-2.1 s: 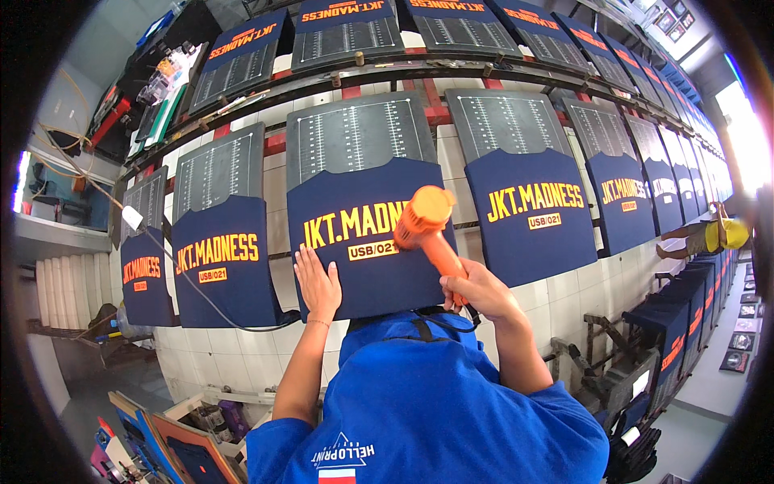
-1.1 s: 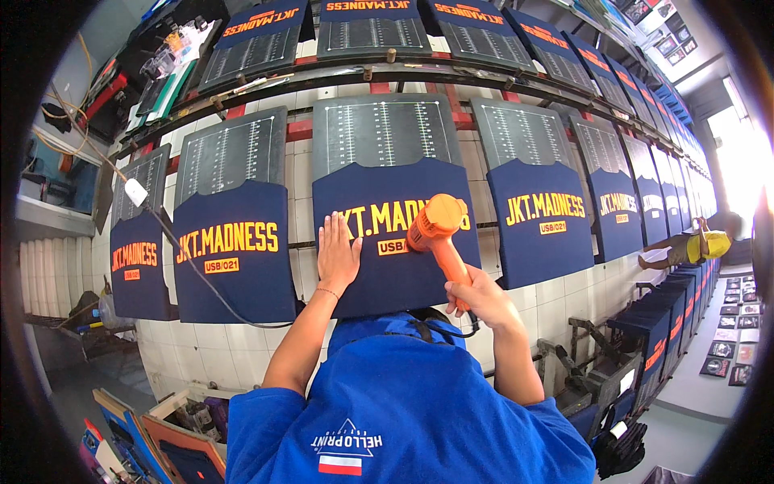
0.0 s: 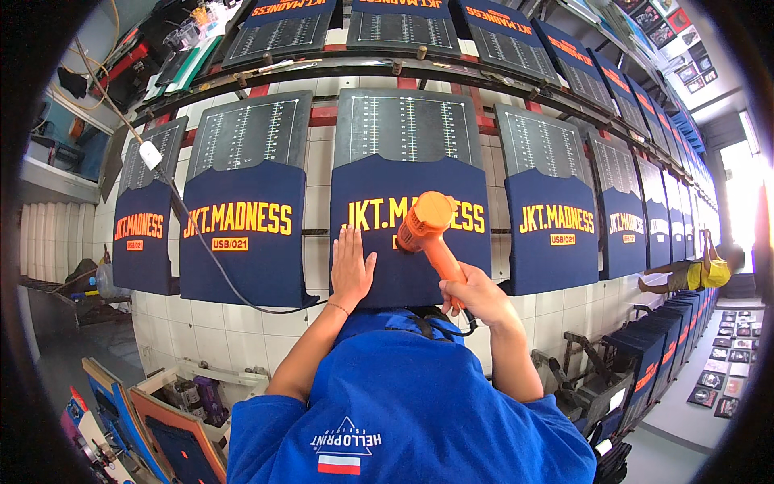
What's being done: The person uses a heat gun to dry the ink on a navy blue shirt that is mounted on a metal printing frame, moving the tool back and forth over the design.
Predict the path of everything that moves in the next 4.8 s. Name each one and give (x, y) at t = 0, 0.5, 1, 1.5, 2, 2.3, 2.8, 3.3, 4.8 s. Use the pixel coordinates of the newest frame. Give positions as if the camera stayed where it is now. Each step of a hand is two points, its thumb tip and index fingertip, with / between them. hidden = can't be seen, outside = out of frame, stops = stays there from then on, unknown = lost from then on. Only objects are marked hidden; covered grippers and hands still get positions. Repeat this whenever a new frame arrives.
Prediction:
orange heat gun: (429, 232) (422, 228) (416, 218) (356, 214) (346, 214) (423, 226) (591, 256) (592, 213) (561, 196)
black power cord with white plug: (198, 237) (198, 237) (198, 237) (198, 237) (183, 213) (233, 231) (547, 263) (476, 244) (413, 242)
left hand: (374, 254)/(356, 229) (292, 242)/(269, 228) (257, 243)/(235, 240) (272, 250)/(250, 241) (201, 239)/(207, 238) (272, 256)/(269, 259) (526, 291)/(516, 290) (470, 285)/(461, 290) (407, 280)/(388, 291)
right hand: (440, 283)/(441, 282) (428, 282)/(432, 280) (423, 270)/(424, 266) (366, 270)/(373, 270) (357, 272)/(364, 269) (429, 288)/(427, 274) (587, 300)/(582, 290) (601, 253)/(597, 253) (579, 229)/(571, 225)

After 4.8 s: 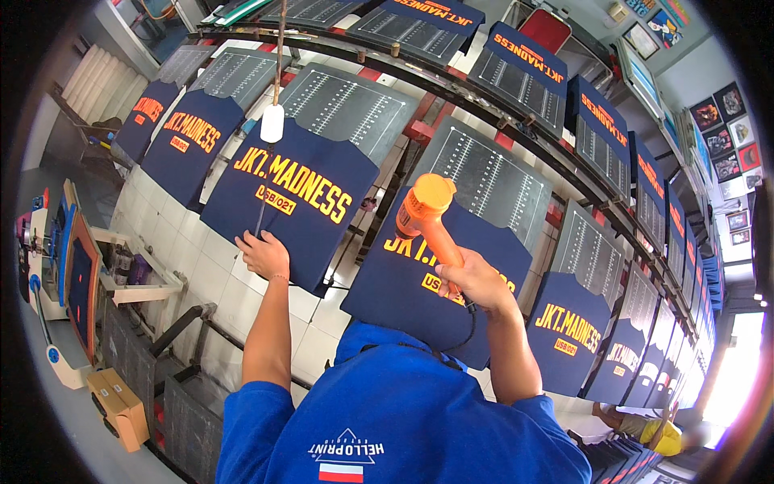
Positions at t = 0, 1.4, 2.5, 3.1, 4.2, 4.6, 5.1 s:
orange heat gun: (428, 215) (420, 237) (435, 212) (454, 219) (446, 246) (460, 253) (475, 227)
right hand: (435, 268)/(434, 262) (431, 293)/(432, 285) (441, 266)/(442, 262) (455, 271)/(455, 266) (453, 302)/(454, 297) (464, 308)/(463, 301) (471, 280)/(470, 275)

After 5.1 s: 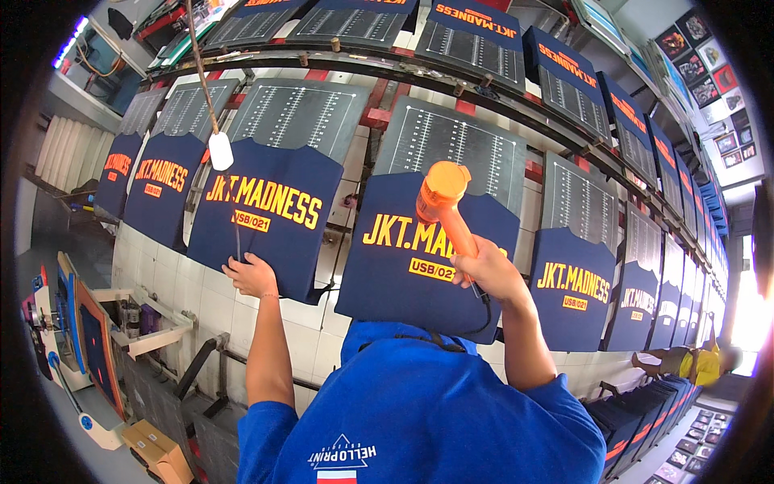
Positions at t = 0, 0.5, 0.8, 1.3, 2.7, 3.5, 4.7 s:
orange heat gun: (445, 202) (438, 230) (448, 206) (459, 210) (475, 217) (478, 244) (490, 224)
left hand: (246, 255)/(229, 259) (245, 255)/(228, 260) (245, 254)/(229, 259) (245, 255)/(229, 259) (250, 255)/(223, 256) (394, 242)/(379, 213) unknown
right hand: (452, 257)/(452, 252) (456, 286)/(456, 279) (454, 266)/(454, 261) (462, 266)/(463, 262) (474, 271)/(474, 268) (474, 298)/(475, 296) (491, 276)/(492, 276)

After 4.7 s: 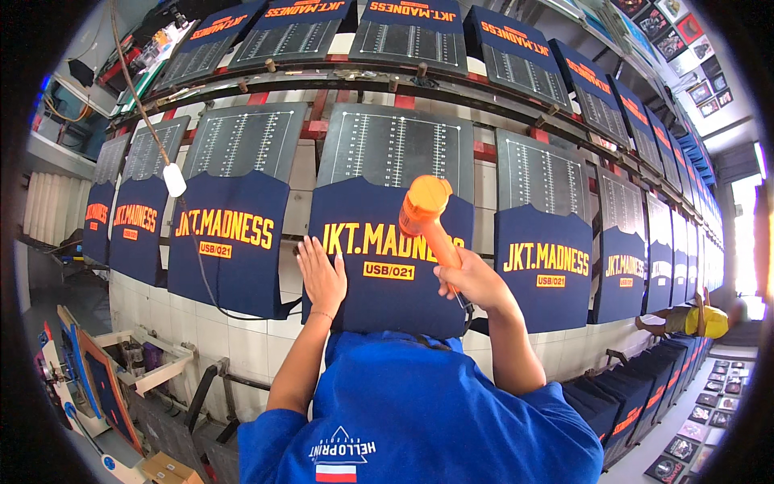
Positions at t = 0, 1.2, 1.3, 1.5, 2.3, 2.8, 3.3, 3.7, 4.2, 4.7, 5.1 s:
orange heat gun: (427, 217) (439, 214) (440, 214) (446, 240) (460, 222) (457, 229) (469, 253) (469, 251) (474, 239) (473, 226) (494, 235)
right hand: (435, 269)/(439, 268) (437, 268)/(441, 269) (437, 266)/(441, 267) (447, 293)/(450, 292) (452, 272)/(453, 269) (450, 282)/(452, 279) (462, 304)/(464, 302) (460, 305)/(462, 301) (463, 291)/(464, 288) (464, 275)/(465, 273) (482, 281)/(482, 281)

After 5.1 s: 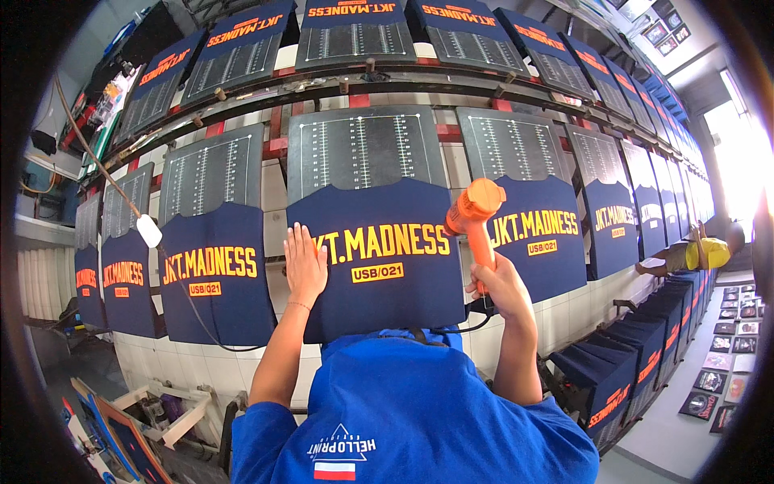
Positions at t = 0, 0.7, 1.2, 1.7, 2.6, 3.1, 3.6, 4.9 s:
orange heat gun: (475, 217) (475, 229) (475, 239) (472, 214) (431, 264) (427, 262) (411, 261) (382, 264)
left hand: (321, 247)/(303, 227) (335, 271)/(315, 249) (332, 282)/(309, 263) (330, 279)/(308, 260) (331, 231)/(318, 207) (336, 262)/(323, 236) (337, 268)/(322, 242) (335, 280)/(316, 257)
right hand: (472, 265)/(472, 265) (474, 279)/(474, 277) (477, 291)/(476, 290) (469, 266)/(468, 264) (422, 318)/(424, 318) (422, 316)/(426, 316) (415, 317)/(419, 317) (393, 320)/(398, 317)

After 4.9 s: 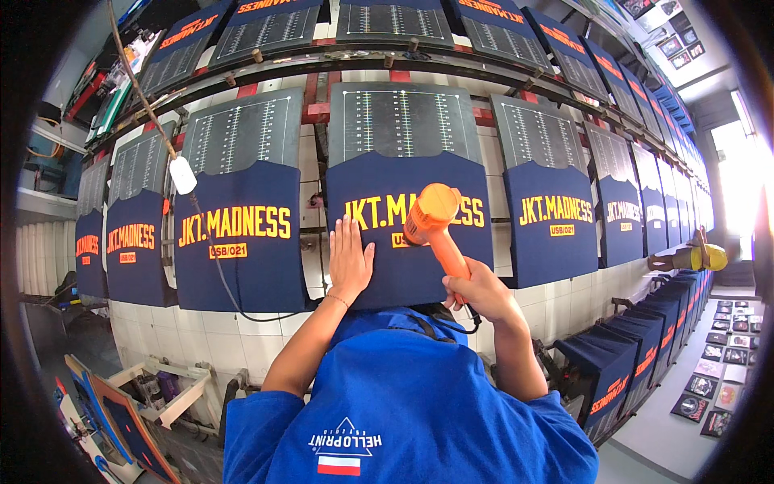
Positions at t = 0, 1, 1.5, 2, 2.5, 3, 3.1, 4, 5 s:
orange heat gun: (434, 225) (413, 221) (443, 232) (590, 240) (576, 196) (560, 181) (560, 179) (555, 203) (561, 188)
black power cord with white plug: (214, 257) (203, 231) (325, 243) (444, 240) (365, 244) (381, 219) (373, 234) (373, 230) (381, 220)
left hand: (371, 246)/(353, 222) (198, 250)/(188, 245) (346, 272)/(369, 288) (475, 266)/(475, 273) (409, 273)/(402, 271) (420, 270)/(412, 269) stops
right hand: (444, 280)/(445, 279) (419, 276)/(423, 275) (448, 288)/(449, 285) (584, 280)/(580, 276) (589, 233)/(585, 231) (579, 214)/(577, 214) (579, 213)/(575, 213) (578, 236)/(571, 233) (580, 223)/(573, 220)

